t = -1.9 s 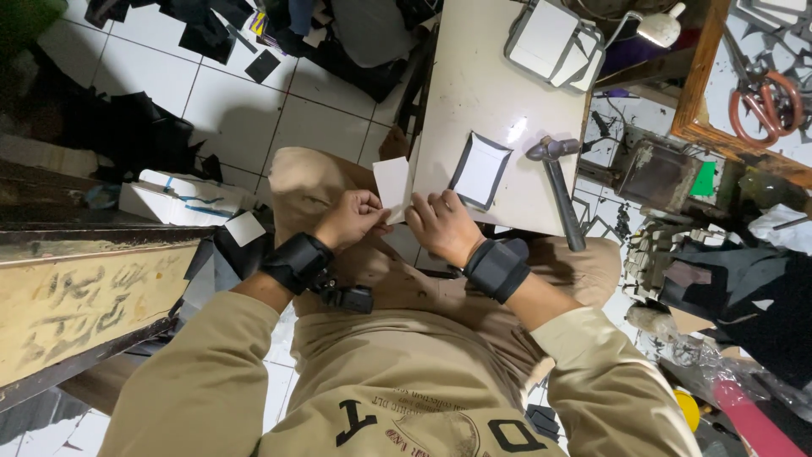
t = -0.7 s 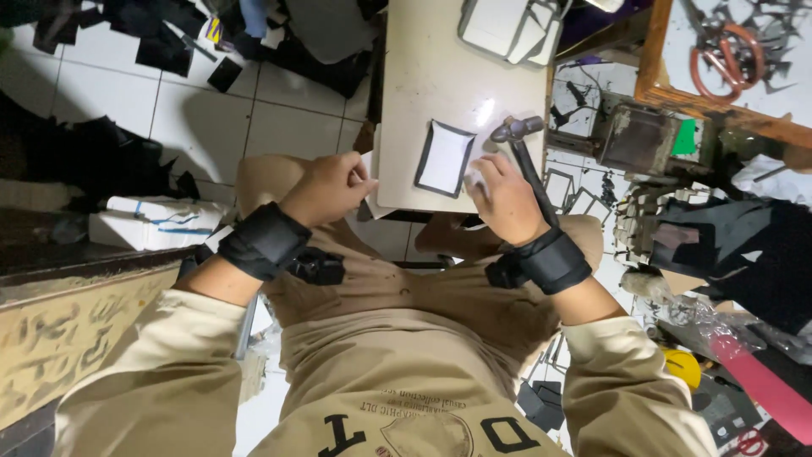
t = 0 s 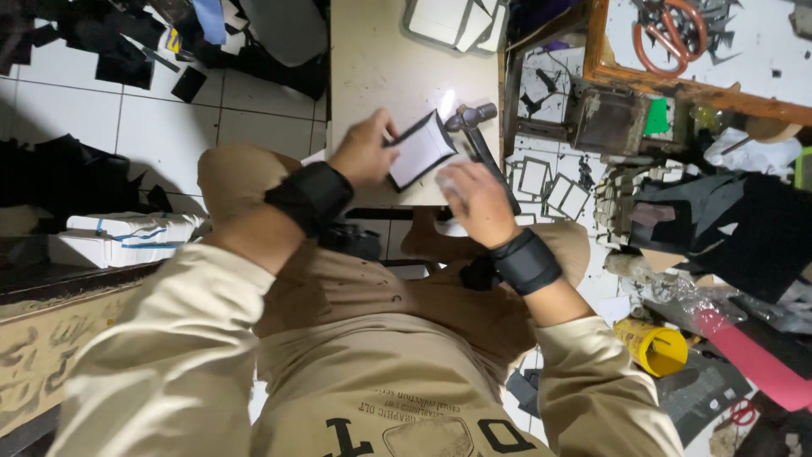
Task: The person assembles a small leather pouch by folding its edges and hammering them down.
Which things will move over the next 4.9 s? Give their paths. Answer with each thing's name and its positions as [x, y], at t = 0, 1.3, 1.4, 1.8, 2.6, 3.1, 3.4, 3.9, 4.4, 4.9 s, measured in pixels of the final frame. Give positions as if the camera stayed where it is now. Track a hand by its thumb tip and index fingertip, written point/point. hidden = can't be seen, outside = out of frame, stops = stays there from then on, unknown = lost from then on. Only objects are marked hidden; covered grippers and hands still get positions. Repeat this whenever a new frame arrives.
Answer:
dark leather pouch with white backing: [417, 150] [425, 167] [425, 166] [420, 163] [415, 161] [411, 166] [409, 167] [408, 161] [408, 162] [401, 163]
left hand: [397, 153]/[391, 135] [427, 199]/[424, 177] [429, 198]/[424, 177] [430, 192]/[425, 180] [424, 194]/[421, 187] [422, 195]/[421, 190] [418, 199]/[418, 193] stops
right hand: [444, 193]/[438, 174] [443, 202]/[445, 202] [443, 203]/[447, 201] [445, 195]/[449, 190] [439, 200]/[440, 197] [432, 211]/[434, 198] [431, 208]/[430, 200] [429, 202]/[429, 195] [434, 199]/[433, 194] [426, 195]/[424, 191]

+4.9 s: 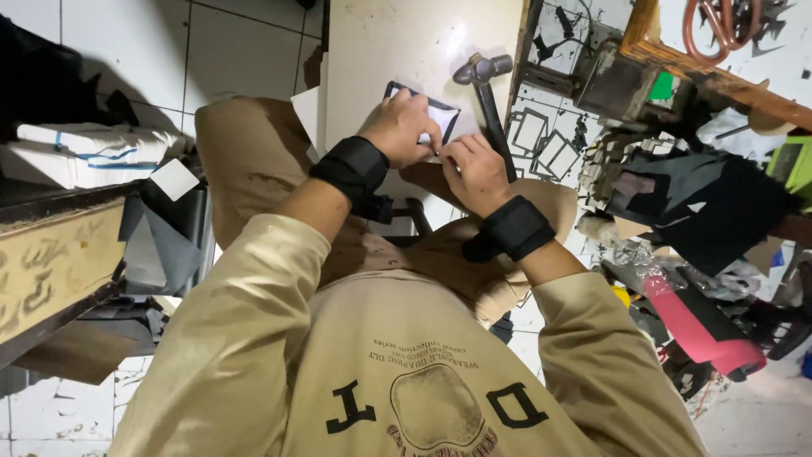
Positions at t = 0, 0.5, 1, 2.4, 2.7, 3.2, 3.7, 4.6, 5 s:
dark leather pouch with white backing: [422, 118] [424, 116] [418, 113] [415, 117] [417, 121] [420, 105] [416, 102] [423, 99] [424, 104]
left hand: [430, 152]/[432, 151] [430, 149]/[428, 143] [429, 152]/[432, 148] [418, 156]/[416, 138] [422, 141]/[421, 126] stops
right hand: [444, 158]/[443, 153] [445, 151]/[446, 154] [444, 165]/[440, 155] [434, 166]/[426, 156] [431, 164]/[427, 161] [439, 151]/[432, 148] [436, 155]/[428, 144] [436, 143]/[432, 141] [468, 103]/[481, 73]

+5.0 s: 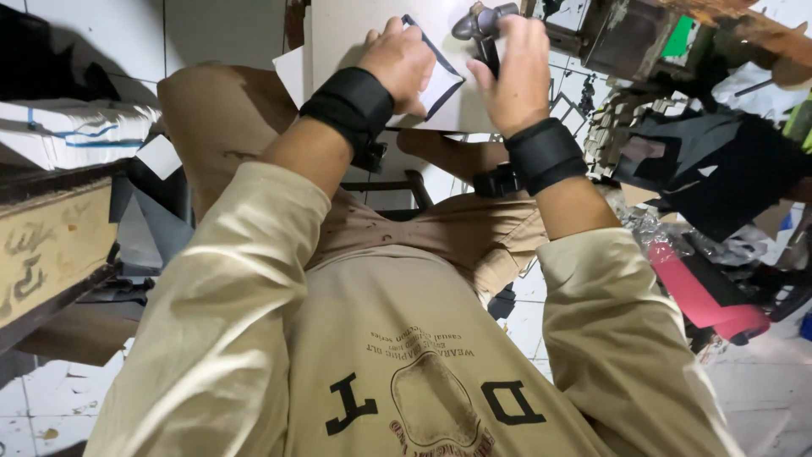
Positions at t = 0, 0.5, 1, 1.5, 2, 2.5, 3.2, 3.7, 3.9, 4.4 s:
dark leather pouch with white backing: [424, 69] [418, 69] [420, 70] [418, 71] [413, 69] [417, 59] [414, 55] [417, 62] [416, 62] [421, 56]
ball-peen hammer with black handle: [492, 61] [464, 133] [456, 135] [495, 44] stops
left hand: [423, 115]/[417, 91] [409, 98]/[415, 86] [410, 104]/[413, 94] [426, 118]/[419, 86] [425, 112]/[424, 92] [407, 104]/[417, 95] [411, 127]/[416, 90] [437, 218]/[486, 207] [432, 208]/[478, 180] [400, 113]/[408, 94]
right hand: [472, 66]/[487, 30] [446, 132]/[462, 119] [445, 138]/[455, 116] [490, 49]/[501, 32] [470, 70]/[474, 36] [428, 125]/[425, 106] [428, 103]/[429, 95] [428, 107]/[430, 102] [430, 106]/[439, 101] [426, 104]/[431, 96]

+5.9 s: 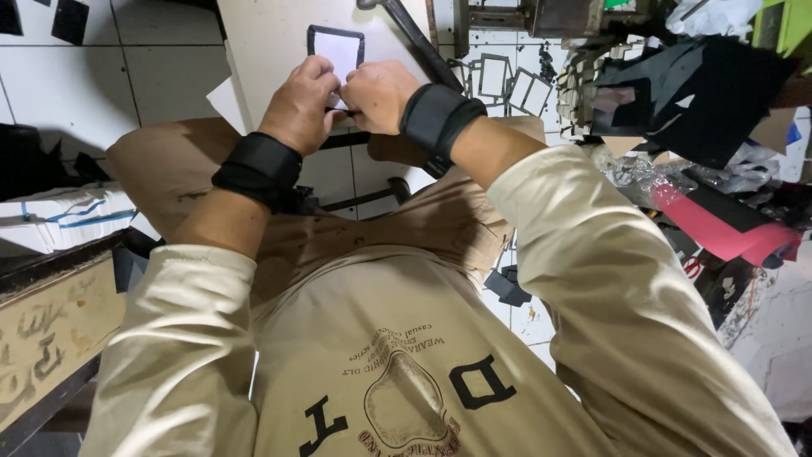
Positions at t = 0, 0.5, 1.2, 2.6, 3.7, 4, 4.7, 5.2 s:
left hand: [335, 115]/[336, 91] [332, 112]/[330, 87] [335, 114]/[329, 92] [334, 104]/[333, 98] [337, 112]/[329, 102] [332, 107]/[321, 78] [342, 115]/[325, 75] [335, 112]/[326, 71]
right hand: [356, 115]/[358, 106] [352, 116]/[355, 108] [352, 118]/[358, 115] [350, 110]/[355, 105] [356, 116]/[349, 112] [361, 122]/[358, 114] [349, 123]/[343, 121] [355, 126]/[347, 119]

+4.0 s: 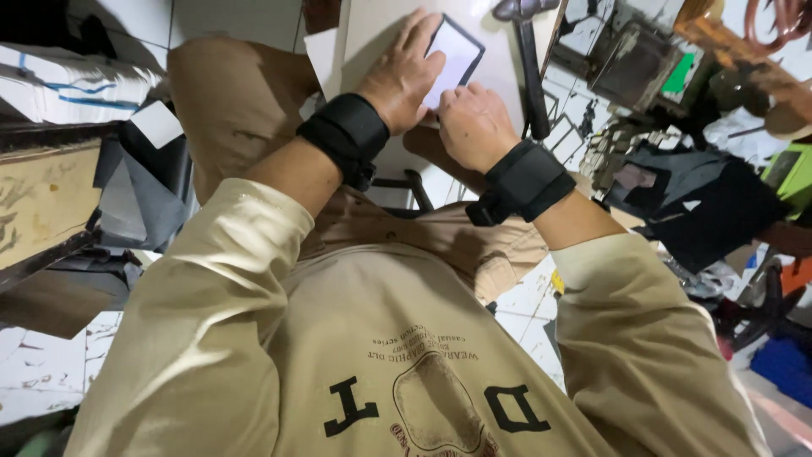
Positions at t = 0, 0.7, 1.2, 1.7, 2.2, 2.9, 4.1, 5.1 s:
dark leather pouch with white backing: [445, 62] [455, 68] [458, 71] [458, 58] [450, 55] [447, 71] [431, 98] [430, 98]
ball-peen hammer with black handle: [530, 58] [530, 58] [530, 58] [530, 58] [530, 58] [518, 77] [537, 98] [484, 125]
left hand: [427, 97]/[432, 67] [432, 109]/[437, 65] [428, 103]/[443, 63] [436, 107]/[444, 65] [431, 97]/[444, 48] [430, 98]/[440, 55] [427, 72]/[419, 78] [432, 81]/[433, 82]
right hand: [448, 122]/[448, 114] [447, 121]/[443, 118] [449, 126]/[446, 116] [450, 111]/[450, 109] [455, 85]/[456, 70] [500, 75]/[519, 66] [521, 93]/[536, 85] [471, 121]/[489, 112]

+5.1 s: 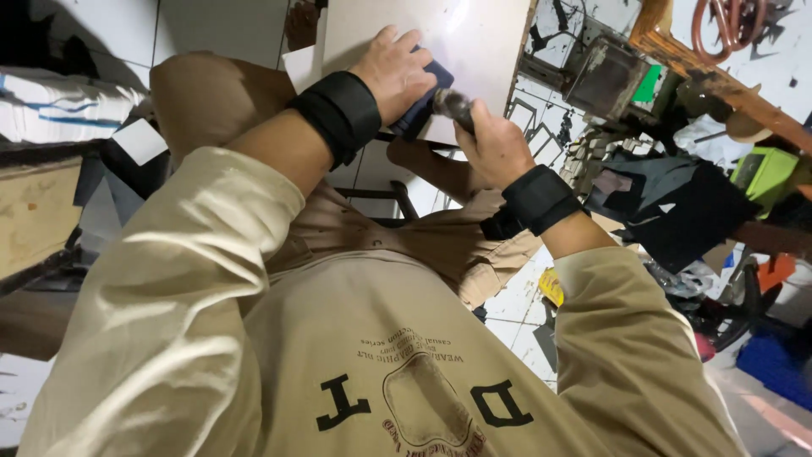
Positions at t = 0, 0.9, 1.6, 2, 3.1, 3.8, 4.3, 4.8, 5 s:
dark leather pouch with white backing: [417, 102] [405, 92] [418, 76] [427, 80] [418, 89] [433, 114] [447, 98] stops
ball-peen hammer with black handle: [469, 127] [472, 140] [500, 93] [494, 82] [505, 133] [524, 122] [523, 96] [514, 99] [503, 108]
left hand: [419, 86]/[419, 86] [401, 104]/[392, 33] [407, 77]/[390, 59] [413, 89]/[423, 71] [416, 71]/[414, 50] [427, 104]/[414, 96] [438, 82]/[434, 87] [447, 76]/[435, 81] [447, 76]/[435, 79]
right hand: [457, 123]/[473, 114] [455, 145]/[472, 134] [480, 96]/[496, 92] [477, 86]/[495, 80] [485, 130]/[499, 122] [503, 121]/[515, 114] [501, 94]/[518, 94] [493, 101]/[510, 98] [489, 107]/[504, 101]

